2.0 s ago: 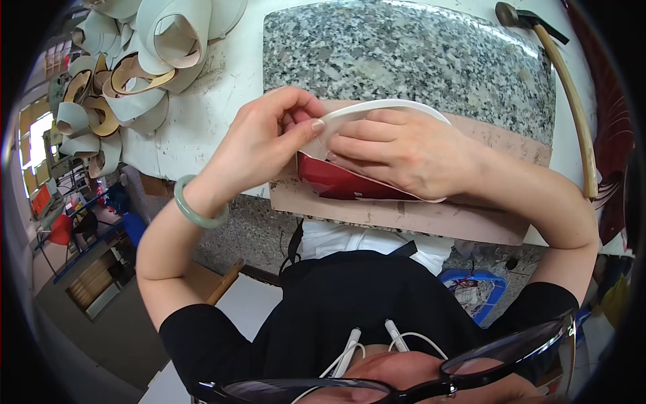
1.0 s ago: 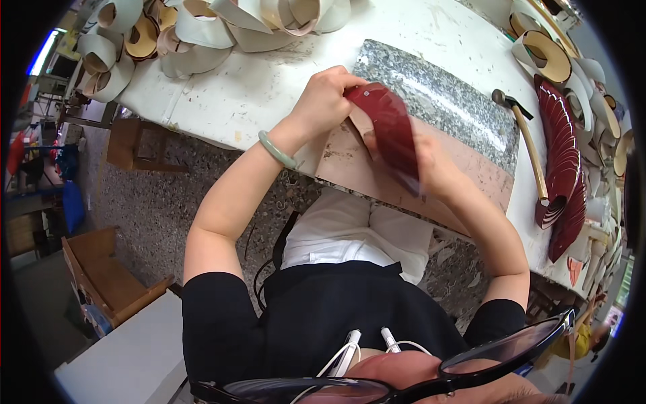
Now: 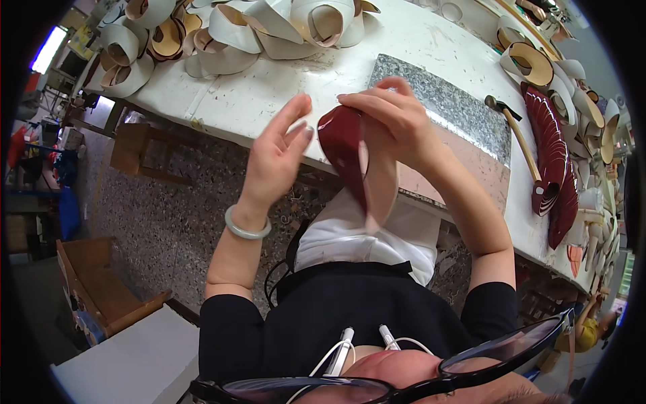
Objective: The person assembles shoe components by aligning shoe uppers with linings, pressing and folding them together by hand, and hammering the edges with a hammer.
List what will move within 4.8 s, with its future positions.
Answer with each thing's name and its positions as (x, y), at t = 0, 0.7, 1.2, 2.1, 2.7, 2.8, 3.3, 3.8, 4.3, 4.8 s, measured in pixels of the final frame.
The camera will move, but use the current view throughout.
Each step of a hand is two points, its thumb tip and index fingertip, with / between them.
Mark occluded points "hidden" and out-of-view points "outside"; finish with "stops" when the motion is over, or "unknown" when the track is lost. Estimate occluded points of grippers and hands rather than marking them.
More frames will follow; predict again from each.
red patent shoe upper with beige lining: (355, 157) (352, 123) (442, 146) (433, 149) (431, 132) (433, 135) (431, 139) (441, 140) (457, 155) (418, 110)
wooden-handled hammer: (519, 136) (519, 136) (519, 136) (519, 136) (519, 136) (514, 124) (491, 152) (495, 169) (483, 170) (459, 156)
left hand: (306, 124)/(303, 100) (342, 147)/(343, 121) (408, 136)/(407, 112) (424, 109)/(419, 103) (420, 99)/(418, 92) (429, 106)/(429, 96) (436, 108)/(435, 106) (448, 112)/(449, 106) (441, 126)/(455, 119) (381, 137)/(379, 124)
right hand: (355, 119)/(346, 105) (375, 128)/(348, 130) (401, 154)/(397, 137) (440, 146)/(434, 130) (479, 120)/(493, 99) (503, 122)/(514, 109) (484, 161)/(484, 139) (493, 181)/(499, 159) (478, 183)/(477, 158) (461, 169)/(449, 142)

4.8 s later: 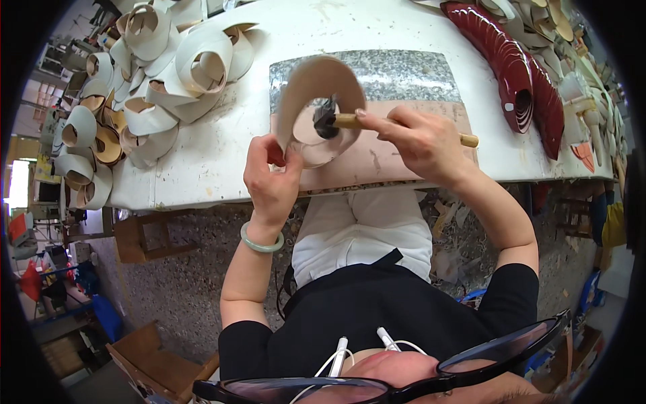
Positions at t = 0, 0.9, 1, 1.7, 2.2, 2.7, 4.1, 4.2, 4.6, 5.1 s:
red patent shoe upper with beige lining: (315, 101) (267, 168) (266, 169) (263, 158) (378, 155) (542, 114) hidden hidden hidden hidden
red patent shoe upper with white-backed lining: (204, 60) (204, 60) (204, 60) (204, 60) (204, 60) (204, 60) (350, 137) (362, 152) (369, 132) (345, 110)
wooden-handled hammer: (378, 124) (333, 149) (334, 141) (378, 100) (414, 57) stops
left hand: (293, 147)/(282, 138) (255, 184)/(243, 179) (258, 187)/(245, 183) (231, 194)/(221, 187) (324, 144)/(320, 121) (281, 132)/(282, 120) (303, 141)/(300, 128) (311, 151)/(307, 140) (314, 123)/(314, 121) (318, 122)/(323, 107)
right hand: (395, 133)/(361, 116) (360, 151)/(323, 145) (366, 146)/(325, 137) (397, 124)/(399, 111) (434, 174)/(428, 152) (544, 144)/(558, 139) (326, 190)/(324, 152) (316, 175)/(314, 149) (328, 135)/(327, 137) (378, 125)/(350, 105)

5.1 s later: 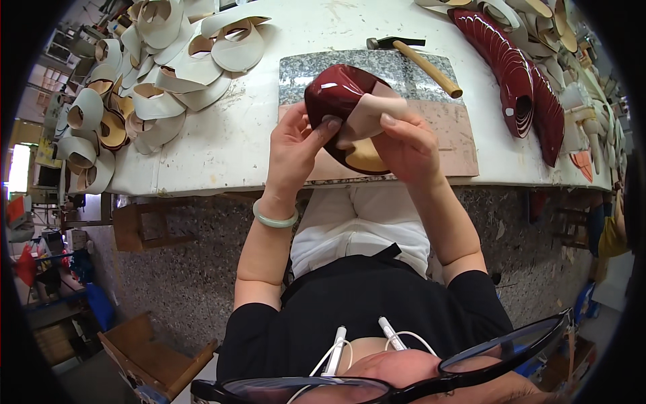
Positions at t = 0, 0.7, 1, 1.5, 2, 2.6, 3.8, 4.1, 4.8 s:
red patent shoe upper with white-backed lining: (351, 109) (321, 99) (329, 82) (353, 115) (356, 161) (352, 111) (337, 121) (344, 136) (351, 95)
wooden-handled hammer: (420, 62) (420, 62) (421, 51) (481, 95) stops
left hand: (327, 116)/(332, 103) (265, 105)/(289, 91) (271, 105)/(295, 94) (292, 112)/(324, 99) (335, 178)/(338, 130) (338, 134)/(343, 123) (360, 134)/(354, 125) (336, 110)/(365, 120) (346, 127)/(344, 125)
right hand: (384, 121)/(358, 101) (378, 49)/(386, 21) (432, 63)/(435, 59) (373, 134)/(362, 110) (377, 159)/(369, 148) (377, 145)/(380, 134) (374, 154)/(373, 136) (416, 138)/(403, 119) (385, 161)/(384, 150)

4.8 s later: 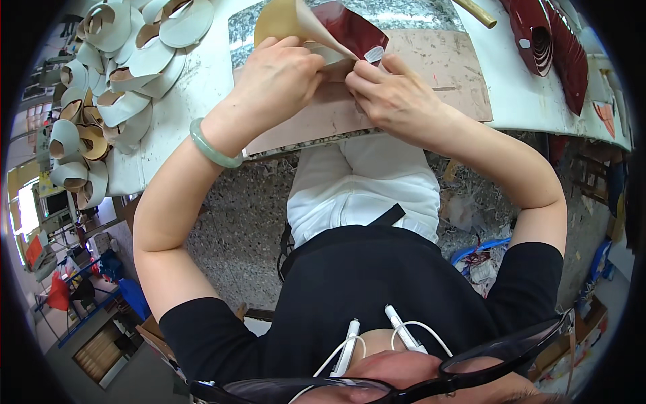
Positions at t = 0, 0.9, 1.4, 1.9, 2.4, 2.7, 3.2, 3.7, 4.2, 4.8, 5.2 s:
red patent shoe upper with white-backed lining: (323, 35) (305, 37) (300, 36) (287, 39) (270, 45) (268, 48) (239, 112) (315, 77) (335, 77) (335, 85) (342, 82)
left hand: (315, 75)/(312, 73) (307, 75)/(294, 71) (293, 74)/(284, 72) (288, 81)/(286, 76) (273, 80)/(264, 72) (270, 87)/(264, 82) (245, 59)/(244, 56) (320, 87)/(295, 85) (311, 83)/(304, 83) (312, 82)/(309, 72) (333, 82)/(322, 38)
right hand: (371, 107)/(369, 94) (350, 93)/(353, 93) (338, 89)/(338, 89) (330, 96)/(332, 92) (316, 90)/(311, 92) (315, 96)/(313, 95) (279, 84)/(280, 77) (321, 74)/(306, 53) (363, 80)/(356, 81) (368, 74)/(357, 54) (359, 93)/(358, 57)

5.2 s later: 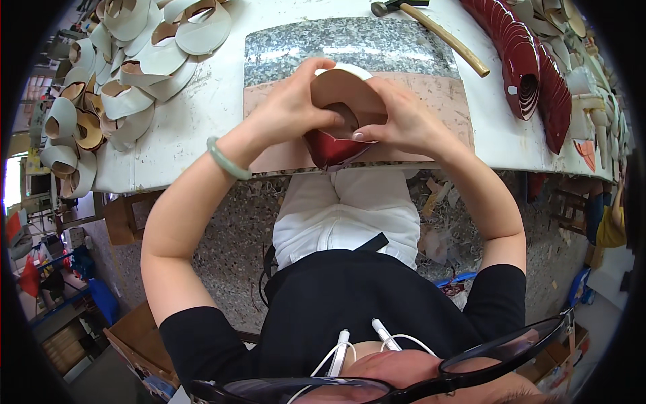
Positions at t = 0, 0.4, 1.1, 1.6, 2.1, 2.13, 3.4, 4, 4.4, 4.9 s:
red patent shoe upper with white-backed lining: (343, 116) (343, 119) (339, 122) (331, 124) (309, 106) (308, 106) (305, 123) (299, 120) (306, 108) (316, 105)
left hand: (335, 115)/(330, 72) (341, 106)/(330, 101) (331, 102)/(310, 102) (315, 106)/(295, 105) (298, 85)/(290, 79) (298, 84)/(289, 79) (270, 89)/(275, 75) (266, 92)/(260, 91) (269, 133)/(280, 86) (260, 80)/(271, 66)
right hand: (358, 128)/(360, 94) (357, 113)/(375, 112) (378, 141)/(356, 119) (356, 120)/(338, 100) (347, 117)/(327, 94) (345, 116)/(325, 92) (307, 123)/(304, 114) (312, 122)/(290, 116) (303, 106)/(284, 105) (317, 136)/(298, 123)

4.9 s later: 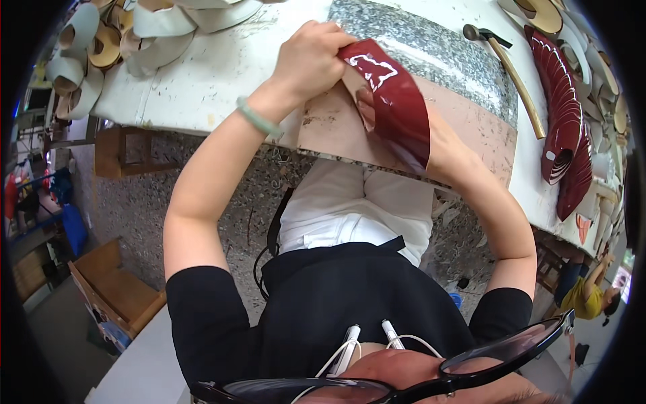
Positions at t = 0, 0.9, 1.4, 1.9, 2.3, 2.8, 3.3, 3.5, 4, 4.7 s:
red patent shoe upper with white-backed lining: (392, 101) (363, 149) (386, 69) (365, 90) (234, 154) (250, 132) (292, 127) (289, 127) (298, 138) (300, 151)
left hand: (337, 50)/(353, 40) (294, 79)/(307, 72) (363, 115)/(377, 86) (343, 137)/(348, 115) (206, 175)/(233, 137) (250, 159)/(269, 122) (286, 170)/(285, 126) (290, 180)/(287, 144) (273, 145)/(299, 122) (246, 162)/(289, 127)
right hand: (384, 133)/(371, 113) (357, 78)/(346, 58) (400, 100)/(376, 84) (400, 120)/(358, 114) (271, 215)/(288, 191) (289, 179)/(289, 177) (327, 113)/(292, 120) (303, 151)/(285, 146) (311, 156)/(300, 157) (320, 161)/(308, 172)

